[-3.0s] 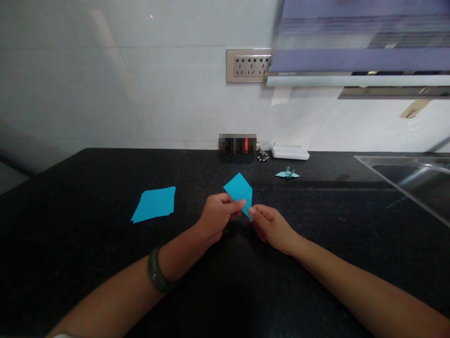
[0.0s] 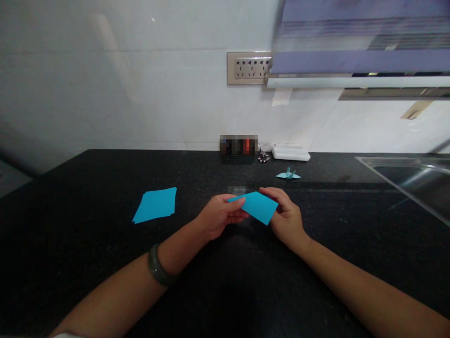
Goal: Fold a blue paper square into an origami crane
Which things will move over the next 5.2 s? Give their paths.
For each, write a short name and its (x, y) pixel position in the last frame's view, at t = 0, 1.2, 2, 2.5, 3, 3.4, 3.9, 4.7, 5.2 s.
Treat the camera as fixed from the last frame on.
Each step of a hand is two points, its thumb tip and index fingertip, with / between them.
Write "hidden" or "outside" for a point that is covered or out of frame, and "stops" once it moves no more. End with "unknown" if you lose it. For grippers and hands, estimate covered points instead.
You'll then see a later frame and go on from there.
folded blue origami paper: (257, 206) (248, 212) (240, 215) (240, 216) (247, 214) (241, 214) (241, 215) (240, 214) (238, 218)
right hand: (264, 205)/(262, 193) (259, 206)/(254, 203) (258, 222)/(246, 210) (258, 222)/(246, 210) (262, 210)/(253, 198) (258, 222)/(246, 213) (261, 223)/(246, 214) (257, 225)/(245, 216) (256, 225)/(243, 216)

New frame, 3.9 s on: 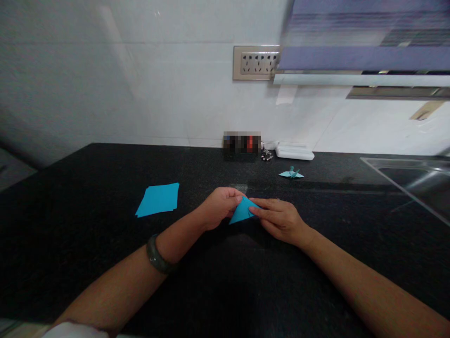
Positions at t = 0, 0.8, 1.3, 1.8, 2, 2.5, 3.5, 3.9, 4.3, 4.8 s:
folded blue origami paper: (243, 210) (242, 210) (240, 213) (241, 211) (242, 213) (248, 217) (249, 224) (243, 215) (240, 207) (248, 211)
left hand: (245, 199)/(247, 201) (246, 200)/(248, 202) (250, 203)/(246, 203) (245, 193)/(245, 204) (248, 196)/(246, 204) (251, 206)/(249, 208) (253, 211)/(251, 213) (246, 203)/(244, 206) (242, 197)/(238, 200) (249, 197)/(249, 200)
right hand: (263, 219)/(249, 210) (259, 221)/(248, 211) (258, 221)/(246, 212) (257, 222)/(246, 212) (258, 222)/(246, 212) (255, 208)/(255, 214) (253, 215)/(253, 221) (260, 214)/(258, 220) (267, 203)/(270, 211) (253, 210)/(255, 213)

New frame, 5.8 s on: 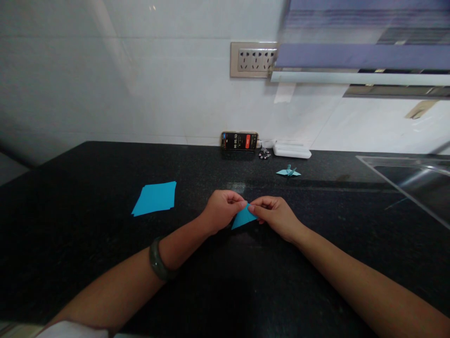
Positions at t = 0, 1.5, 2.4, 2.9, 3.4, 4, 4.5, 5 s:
folded blue origami paper: (245, 217) (248, 212) (259, 206) (266, 197) (259, 204) (244, 208) (249, 203) (250, 202)
left hand: (248, 204)/(247, 207) (248, 203)/(247, 208) (251, 208)/(251, 213) (246, 205)/(246, 209) (249, 202)/(246, 209) (244, 198)/(242, 199) (246, 194)/(246, 206) (245, 193)/(245, 204)
right hand: (251, 209)/(250, 213) (254, 203)/(250, 204) (260, 195)/(259, 199) (271, 186)/(270, 190) (262, 194)/(261, 199) (254, 207)/(250, 205) (264, 195)/(256, 190) (254, 210)/(252, 213)

